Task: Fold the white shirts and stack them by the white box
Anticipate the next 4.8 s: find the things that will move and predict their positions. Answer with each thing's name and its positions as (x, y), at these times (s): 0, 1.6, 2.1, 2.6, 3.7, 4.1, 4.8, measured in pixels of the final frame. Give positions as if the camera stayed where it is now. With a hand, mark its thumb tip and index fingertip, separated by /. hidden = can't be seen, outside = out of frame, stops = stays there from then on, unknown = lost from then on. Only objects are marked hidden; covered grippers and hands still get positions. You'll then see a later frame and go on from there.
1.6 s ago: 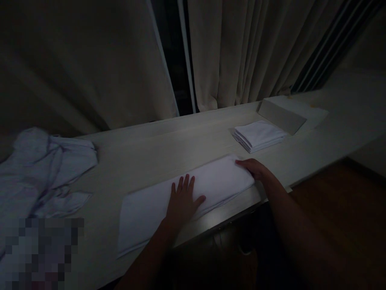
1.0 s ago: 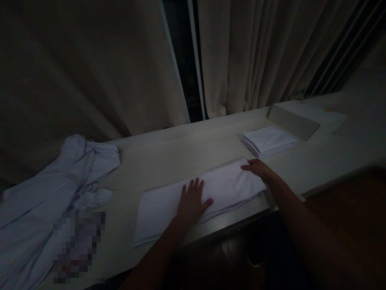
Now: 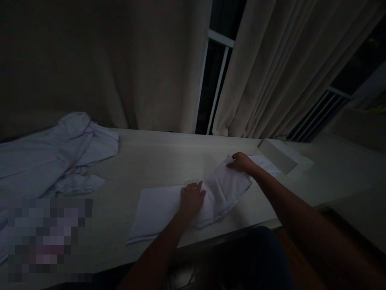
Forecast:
white shirt: (194, 203) (178, 209) (179, 208) (180, 208) (183, 205) stops
left hand: (204, 192)/(202, 183) (177, 227)/(173, 206) unknown
right hand: (228, 166)/(231, 163) (143, 201)/(148, 197) (206, 192)/(206, 188) (211, 222)/(211, 202) (218, 213)/(215, 202) (210, 178)/(208, 183) (206, 178)/(209, 187)

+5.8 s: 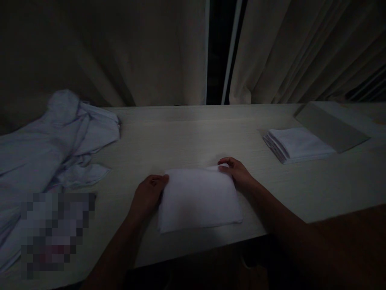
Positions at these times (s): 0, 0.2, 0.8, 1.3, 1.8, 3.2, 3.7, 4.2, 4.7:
left hand: (169, 178)/(166, 184) (173, 175)/(165, 167) (178, 182)/(173, 173) (176, 181)/(169, 172) (197, 205)/(195, 180) (204, 204)/(196, 179) (207, 215)/(198, 181) unknown
right hand: (221, 168)/(221, 163) (224, 168)/(222, 161) (221, 165)/(220, 168) (222, 164)/(222, 165) (213, 191)/(213, 172) (211, 218)/(210, 183) (210, 186)/(214, 165) (211, 190)/(216, 167) (208, 201)/(207, 178)

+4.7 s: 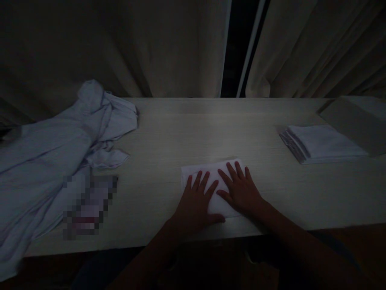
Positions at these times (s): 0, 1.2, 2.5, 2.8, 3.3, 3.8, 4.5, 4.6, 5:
white shirt: (215, 188) (216, 189) (216, 163) (211, 159) (210, 167) (210, 167) (212, 171) (214, 172) (222, 171)
left hand: (224, 219)/(218, 182) (190, 171)/(180, 165) (187, 173)/(183, 167) (178, 185)/(184, 179) (190, 187)/(192, 172) (190, 187)/(196, 178) (196, 200)/(197, 190) (200, 202)/(198, 190) (195, 194)/(196, 180)
right hand: (219, 193)/(220, 171) (239, 166)/(245, 157) (249, 162)/(249, 152) (251, 174)/(243, 169) (242, 176)/(245, 161) (242, 181)/(240, 165) (246, 177)/(248, 164) (249, 179)/(249, 165) (257, 191)/(256, 180)

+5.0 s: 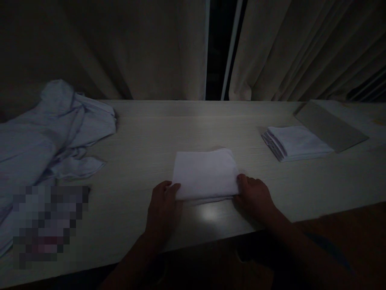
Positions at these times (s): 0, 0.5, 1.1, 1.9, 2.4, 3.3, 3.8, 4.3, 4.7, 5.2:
white shirt: (205, 174) (206, 172) (206, 174) (205, 175) (201, 182) (198, 183) (200, 182) (201, 182) stops
left hand: (177, 200)/(178, 186) (180, 187)/(174, 186) (182, 188)/(179, 193) (184, 189)/(176, 186) (174, 190)/(170, 186) (178, 180)/(165, 179) (197, 203)/(199, 181) unknown
right hand: (239, 192)/(238, 181) (238, 190)/(235, 171) (241, 186)/(242, 169) (244, 190)/(239, 177) (235, 185)/(235, 173) (216, 174)/(218, 159) (239, 185)/(234, 166) (230, 197)/(232, 176) (238, 198)/(237, 181) (240, 198)/(239, 188)

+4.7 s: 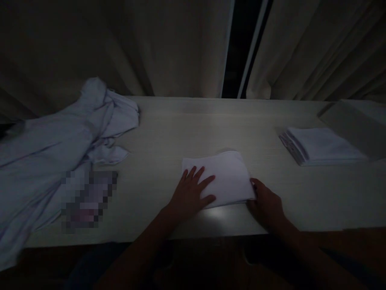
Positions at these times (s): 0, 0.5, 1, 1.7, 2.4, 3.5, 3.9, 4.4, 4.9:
left hand: (214, 198)/(214, 177) (214, 200)/(213, 177) (214, 199)/(214, 176) (214, 200)/(212, 174) (207, 187)/(200, 166) (207, 188)/(199, 166) unknown
right hand: (252, 197)/(251, 180) (254, 198)/(253, 187) (224, 191)/(226, 166) (223, 172)/(228, 152) (230, 170)/(230, 155) (213, 185)/(213, 166) (225, 171)/(227, 155) (221, 174)/(224, 159) (239, 190)/(241, 169)

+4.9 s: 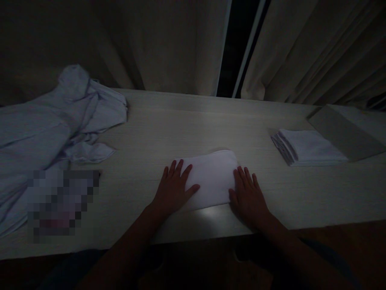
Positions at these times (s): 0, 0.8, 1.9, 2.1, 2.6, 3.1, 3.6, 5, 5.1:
white shirt: (205, 180) (206, 183) (215, 206) (213, 203) (212, 197) (227, 183) (230, 184) (229, 180) (227, 180)
left hand: (197, 186)/(191, 166) (211, 222)/(211, 187) (182, 176)/(179, 180) (184, 175)/(181, 175) (187, 182)/(184, 161) (176, 170)/(173, 160) (198, 193)/(200, 180) (195, 190)/(193, 178) (194, 192)/(192, 180)
right hand: (232, 190)/(235, 169) (232, 209)/(232, 184) (247, 177)/(243, 184) (240, 176)/(239, 178) (223, 179)/(225, 160) (245, 176)/(248, 181) (231, 216)/(227, 218) (249, 208)/(250, 189) (249, 208)/(249, 189)

